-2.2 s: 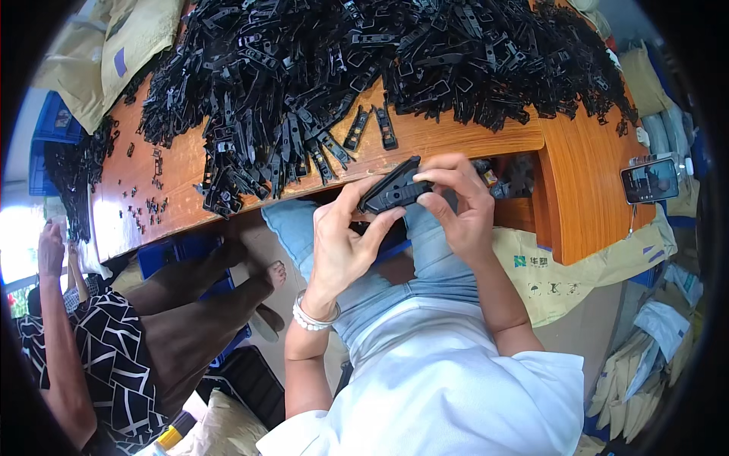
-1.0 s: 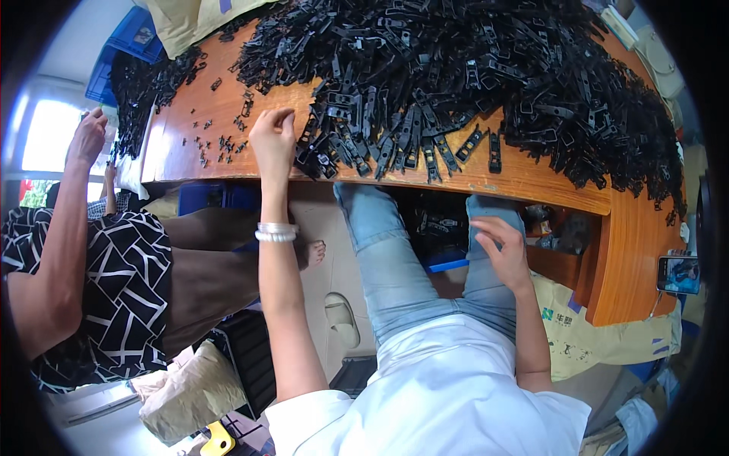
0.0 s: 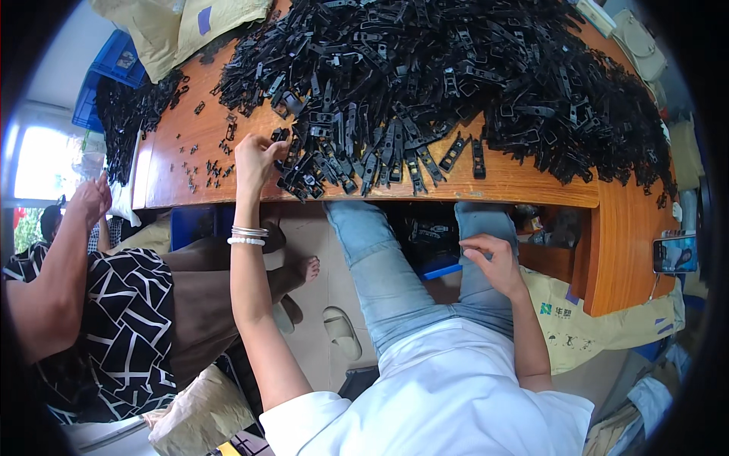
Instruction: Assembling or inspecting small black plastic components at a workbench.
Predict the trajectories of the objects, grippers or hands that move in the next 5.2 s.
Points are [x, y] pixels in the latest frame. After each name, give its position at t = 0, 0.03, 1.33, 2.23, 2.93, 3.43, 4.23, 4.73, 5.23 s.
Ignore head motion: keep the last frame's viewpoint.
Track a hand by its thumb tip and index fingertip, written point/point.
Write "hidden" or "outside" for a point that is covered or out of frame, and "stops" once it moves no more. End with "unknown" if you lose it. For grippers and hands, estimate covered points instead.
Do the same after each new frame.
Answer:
black plastic latch body: hidden hidden [549, 185] [530, 185] [514, 216] [529, 214] [502, 204] [481, 204] [500, 196]
small black plastic clip: [279, 136] [281, 136] [501, 220] [499, 207] [502, 210] hidden hidden hidden hidden
black slotted plastic strip: [477, 158] [477, 158] [477, 158] [477, 158] [477, 158] [475, 150] [505, 195] hidden hidden
left hand: [283, 140]/[272, 145] [282, 140]/[271, 145] [506, 232]/[501, 216] [499, 213]/[502, 204] [503, 225]/[506, 200] [473, 173]/[468, 167] [479, 184]/[481, 215] [488, 205]/[482, 213] [472, 178]/[482, 179]
right hand: [470, 252]/[466, 242] [470, 252]/[466, 242] [557, 185]/[555, 182] [534, 173]/[532, 181] [520, 231]/[521, 218] [528, 228]/[533, 217] [518, 208]/[515, 209] [498, 213]/[500, 203] [513, 199]/[506, 190]

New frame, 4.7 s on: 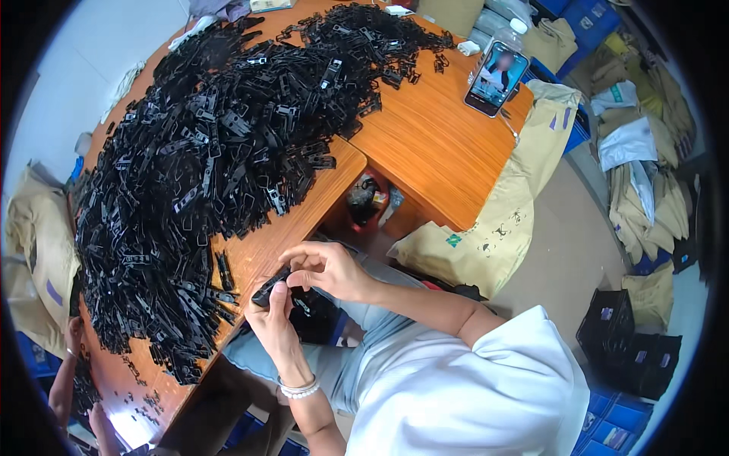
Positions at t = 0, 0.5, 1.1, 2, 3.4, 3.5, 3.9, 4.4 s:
black plastic latch body: [272, 285] [281, 260] [284, 250] [286, 243] [257, 268] stops
left hand: [278, 279]/[282, 287] [244, 281]/[259, 265] [256, 282]/[253, 270] [218, 244]/[217, 234] [215, 239]/[206, 245] [211, 238]/[203, 245] [194, 256]/[193, 258] [188, 273]/[193, 264]
right hand: [288, 277]/[285, 266] [292, 251]/[284, 248] [295, 241]/[288, 236] [298, 232]/[292, 227] [258, 262]/[257, 251] stops

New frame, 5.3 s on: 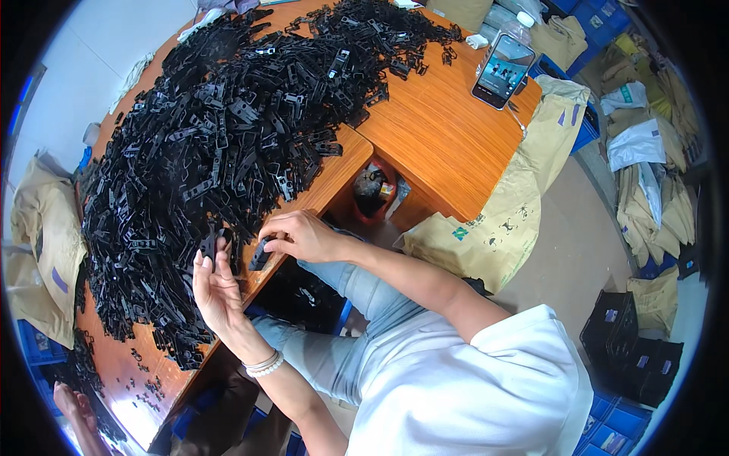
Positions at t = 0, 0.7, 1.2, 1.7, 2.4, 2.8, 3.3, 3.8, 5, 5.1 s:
black plastic latch body: [261, 254] [292, 267] [292, 282] hidden hidden hidden hidden hidden hidden hidden
black slotted plastic strip: hidden [235, 255] [235, 255] [235, 255] [235, 255] [235, 255] [235, 255] [235, 255] [236, 261] [259, 263]
black plastic lever cover: [210, 247] [278, 260] [286, 281] hidden hidden hidden hidden hidden hidden hidden
small black plastic clip: hidden hidden hidden hidden [192, 322] [317, 273] [329, 251] [318, 269] hidden hidden
black plastic latch body: hidden hidden hidden hidden hidden [306, 187] [323, 180] [327, 257] [297, 256] [292, 261]
left hand: [205, 260]/[203, 244] [282, 295]/[267, 260] [303, 292]/[283, 272] [197, 333]/[196, 330] [194, 324]/[181, 319] [323, 284]/[309, 268] [337, 261]/[323, 243] [308, 272]/[316, 236] [239, 277]/[233, 279] [250, 277]/[247, 276]
right hand: [266, 247]/[264, 236] [304, 259]/[294, 248] [294, 275]/[286, 258] [313, 287]/[302, 286] [322, 180]/[319, 172] [309, 199]/[303, 172] [330, 179]/[323, 169] [338, 249]/[325, 251] [313, 248]/[307, 243] [306, 257]/[301, 250]

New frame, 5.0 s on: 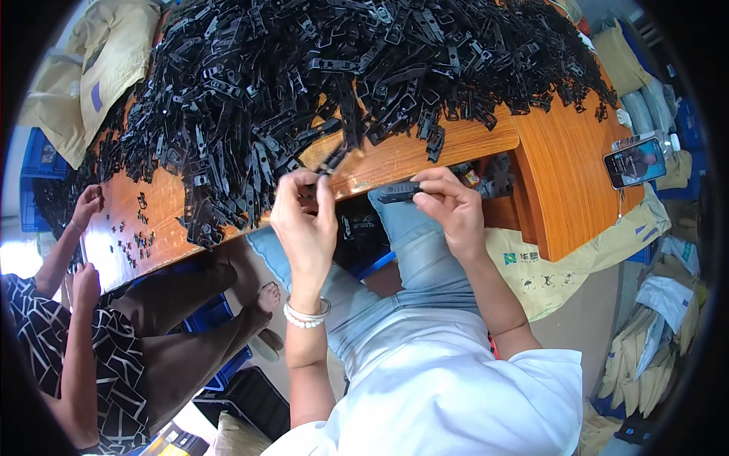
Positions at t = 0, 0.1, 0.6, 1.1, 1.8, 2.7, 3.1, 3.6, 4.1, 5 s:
black slotted plastic strip: [333, 161] [357, 177] [369, 199] hidden hidden hidden hidden hidden hidden hidden
black plastic latch body: [399, 193] [390, 194] [375, 203] [395, 184] [375, 172] [375, 168] [375, 179] [369, 210] [366, 225] hidden
black plastic lever cover: hidden hidden hidden hidden [331, 62] [297, 86] [367, 150] [365, 192] [360, 219] hidden
left hand: [324, 178]/[315, 177] [337, 185]/[333, 183] [388, 204]/[381, 206] [370, 167]/[368, 163] [322, 77]/[322, 78] [292, 76]/[284, 78] [347, 146]/[360, 145] [380, 227]/[366, 183] [380, 239]/[368, 208] [177, 169]/[176, 165]
right hand: [420, 195]/[416, 186] [409, 199]/[406, 189] [399, 205]/[400, 192] [411, 190]/[404, 175] [395, 177]/[394, 162] [396, 175]/[393, 159] [404, 183]/[398, 165] [392, 213]/[387, 192] [382, 225]/[378, 197] [393, 233]/[382, 221]

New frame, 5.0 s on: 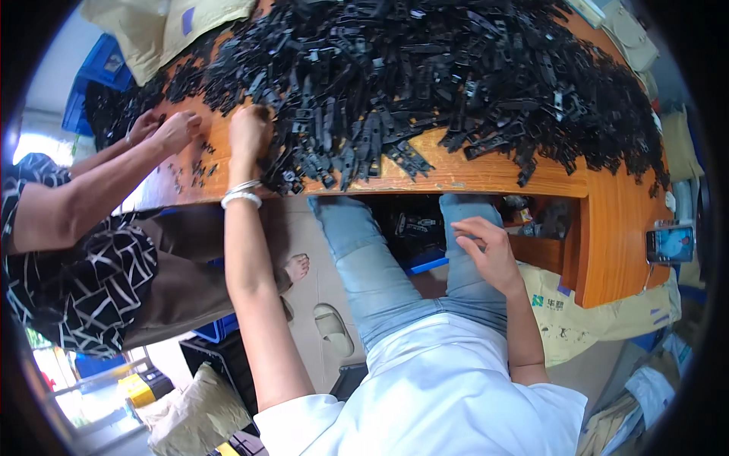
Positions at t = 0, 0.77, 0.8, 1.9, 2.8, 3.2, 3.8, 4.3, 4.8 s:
small black plastic clip: hidden [444, 193] [455, 193] [497, 161] [487, 192] hidden hidden hidden hidden
black plastic latch body: hidden [508, 165] [511, 165] [510, 163] [500, 199] [502, 194] [505, 188] [486, 194] [469, 203]
black slotted plastic strip: hidden hidden hidden hidden hidden hidden [459, 139] [478, 185] hidden
left hand: [259, 113]/[258, 109] [439, 201]/[439, 196] [447, 201]/[447, 196] [493, 170]/[489, 166] [487, 208]/[485, 177] [490, 219]/[504, 198] [453, 159]/[447, 159] [457, 169]/[463, 199] [487, 208]/[478, 214]
right hand: [461, 236]/[454, 223] [500, 172]/[520, 157] [502, 172]/[520, 158] [511, 170]/[514, 166] [506, 212]/[512, 204] [501, 217]/[502, 213] [519, 197]/[512, 191] [499, 204]/[499, 201] [489, 214]/[488, 196]

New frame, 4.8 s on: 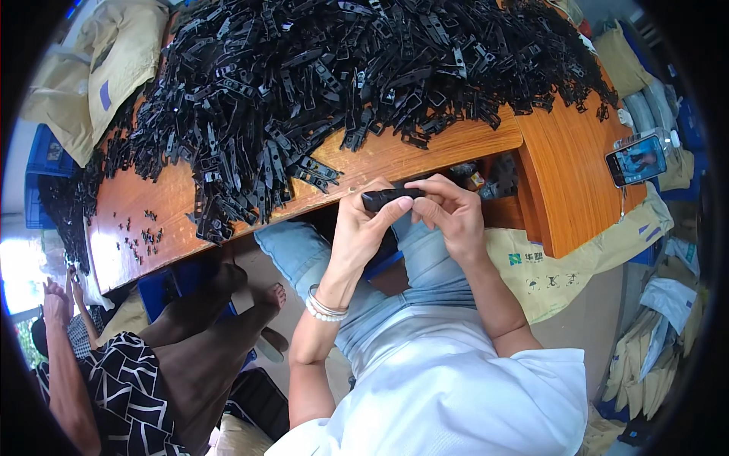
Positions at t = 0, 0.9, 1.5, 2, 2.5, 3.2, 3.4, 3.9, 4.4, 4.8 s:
black plastic latch body: [390, 199] [380, 161] [364, 167] [362, 168] [362, 166] [362, 164] [361, 164] [360, 166] [387, 179] [383, 196]
black plastic lever cover: hidden hidden hidden hidden hidden hidden [331, 66] [292, 44] [341, 127] [369, 183]
left hand: [410, 199]/[404, 207] [345, 72]/[341, 74] [332, 69]/[327, 70] [331, 65]/[321, 69] [331, 67]/[324, 67] [333, 68]/[320, 67] [336, 64]/[324, 67] [307, 49]/[285, 47] [313, 123]/[312, 134] [369, 206]/[368, 175]
right hand: [414, 204]/[410, 186] [393, 166]/[392, 154] [376, 168]/[378, 157] [374, 169]/[376, 156] [374, 167]/[376, 155] [374, 165]/[376, 153] [374, 166]/[376, 154] [375, 167]/[375, 154] [408, 179]/[400, 163] [406, 195]/[400, 176]

